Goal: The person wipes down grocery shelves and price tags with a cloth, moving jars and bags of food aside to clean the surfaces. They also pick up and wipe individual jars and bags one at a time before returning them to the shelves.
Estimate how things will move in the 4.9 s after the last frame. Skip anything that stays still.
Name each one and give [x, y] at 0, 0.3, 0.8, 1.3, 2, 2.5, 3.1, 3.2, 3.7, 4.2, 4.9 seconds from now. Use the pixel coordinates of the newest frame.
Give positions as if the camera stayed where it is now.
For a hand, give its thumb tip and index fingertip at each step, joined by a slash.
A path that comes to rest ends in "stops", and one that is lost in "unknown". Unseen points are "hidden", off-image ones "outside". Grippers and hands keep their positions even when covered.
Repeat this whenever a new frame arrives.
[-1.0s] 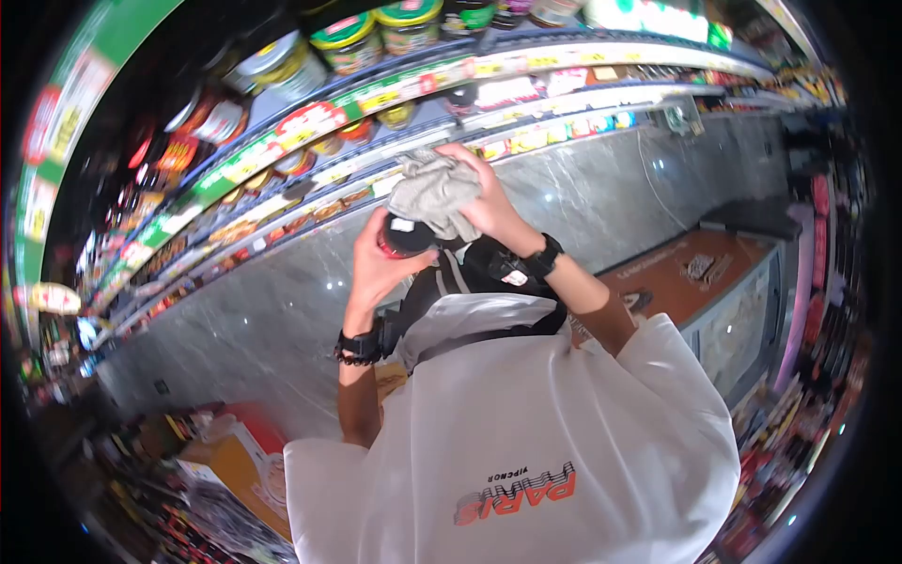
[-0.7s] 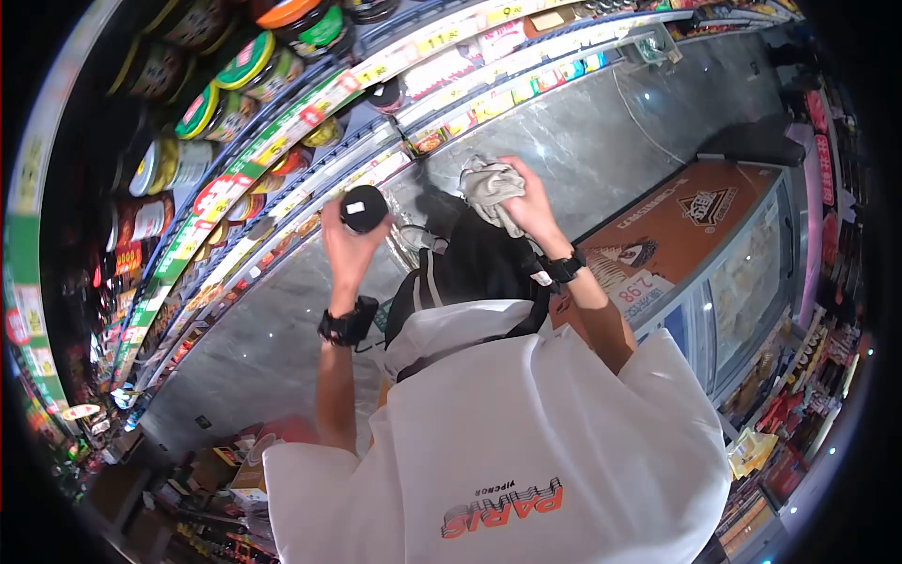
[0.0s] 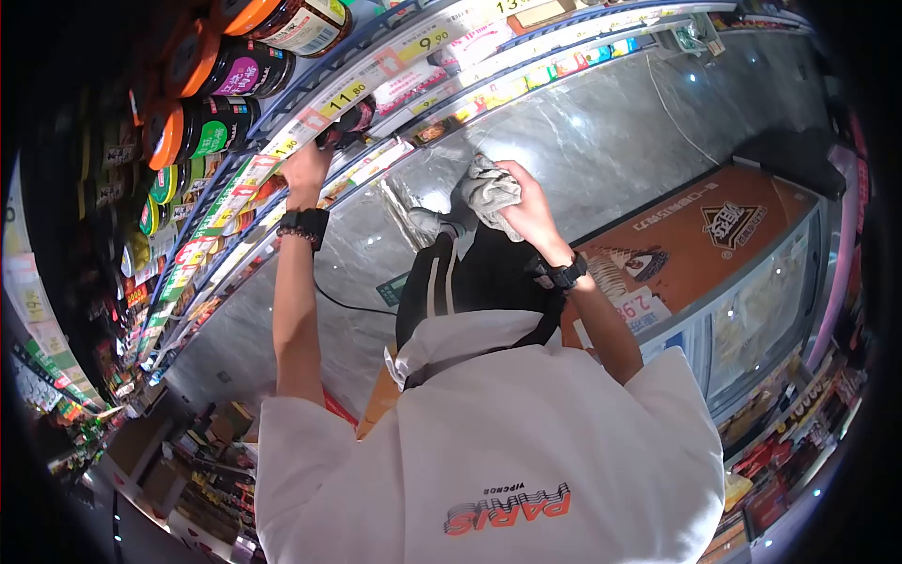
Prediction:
gray cleaning cloth: [489, 193] [515, 177] [528, 169] [466, 206] [410, 266] [481, 247] [482, 214] [479, 208] [439, 151] [472, 119] [545, 111]
red-label jar with black lid: [326, 138] [319, 143] [306, 155] [286, 172] hidden hidden hidden hidden hidden hidden hidden
red-label jar with black lid: [355, 116] [356, 115] [356, 117] [404, 215] [371, 263] [349, 129] hidden hidden hidden hidden hidden
orange-lid jar with cream label: [293, 20] [293, 20] [293, 20] [293, 20] [293, 20] [293, 20] [293, 20] [293, 20] [293, 20] [291, 17] [274, 85]
left hand: [337, 139]/[315, 115] [362, 123]/[342, 96] [367, 134]/[354, 105] [367, 207]/[373, 194] [323, 258]/[325, 261] [351, 153]/[328, 139] [360, 127]/[348, 121] [362, 136]/[349, 131] [240, 56]/[168, 29] outside [263, 100]/[168, 49]
right hand: [492, 199]/[494, 169] [516, 183]/[516, 149] [531, 174]/[525, 138] [472, 190]/[440, 166] [403, 243]/[386, 236] [490, 233]/[484, 217] [488, 211]/[491, 182] [485, 206]/[491, 171] [460, 172]/[416, 87] [477, 148]/[450, 69] [567, 128]/[522, 58]

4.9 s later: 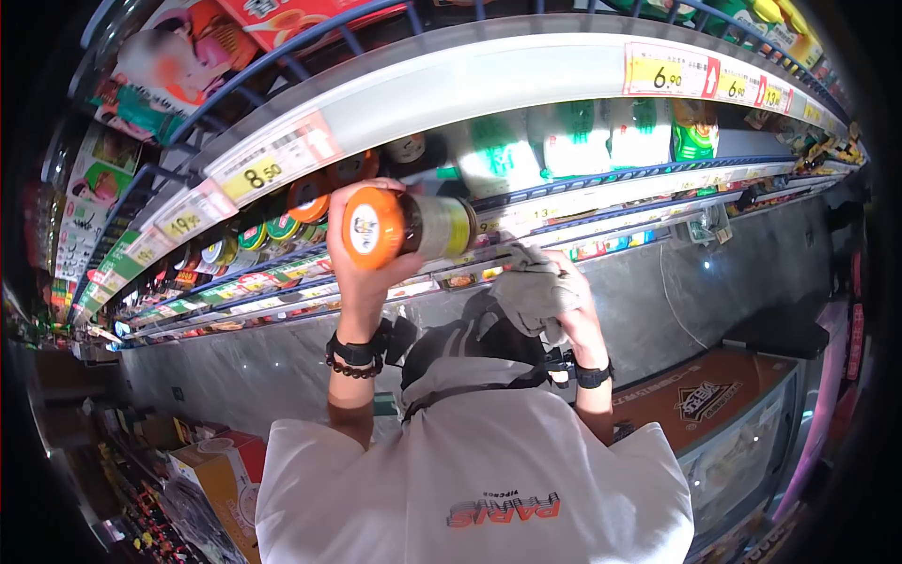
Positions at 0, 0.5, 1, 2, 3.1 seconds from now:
gray cleaning cloth: [537, 292] [528, 291] [364, 379] [311, 401] [529, 284]
orange-lid jar with cream label: [406, 226] [401, 328] [378, 339] [342, 357] [412, 183]
left hand: [422, 247]/[384, 187] [423, 357]/[385, 297] [394, 373]/[377, 336] [328, 377]/[313, 343] [450, 195]/[412, 151]
right hand: [544, 304]/[535, 257] [551, 294]/[550, 251] [373, 394]/[350, 357] [315, 398]/[296, 382] [517, 293]/[527, 263]

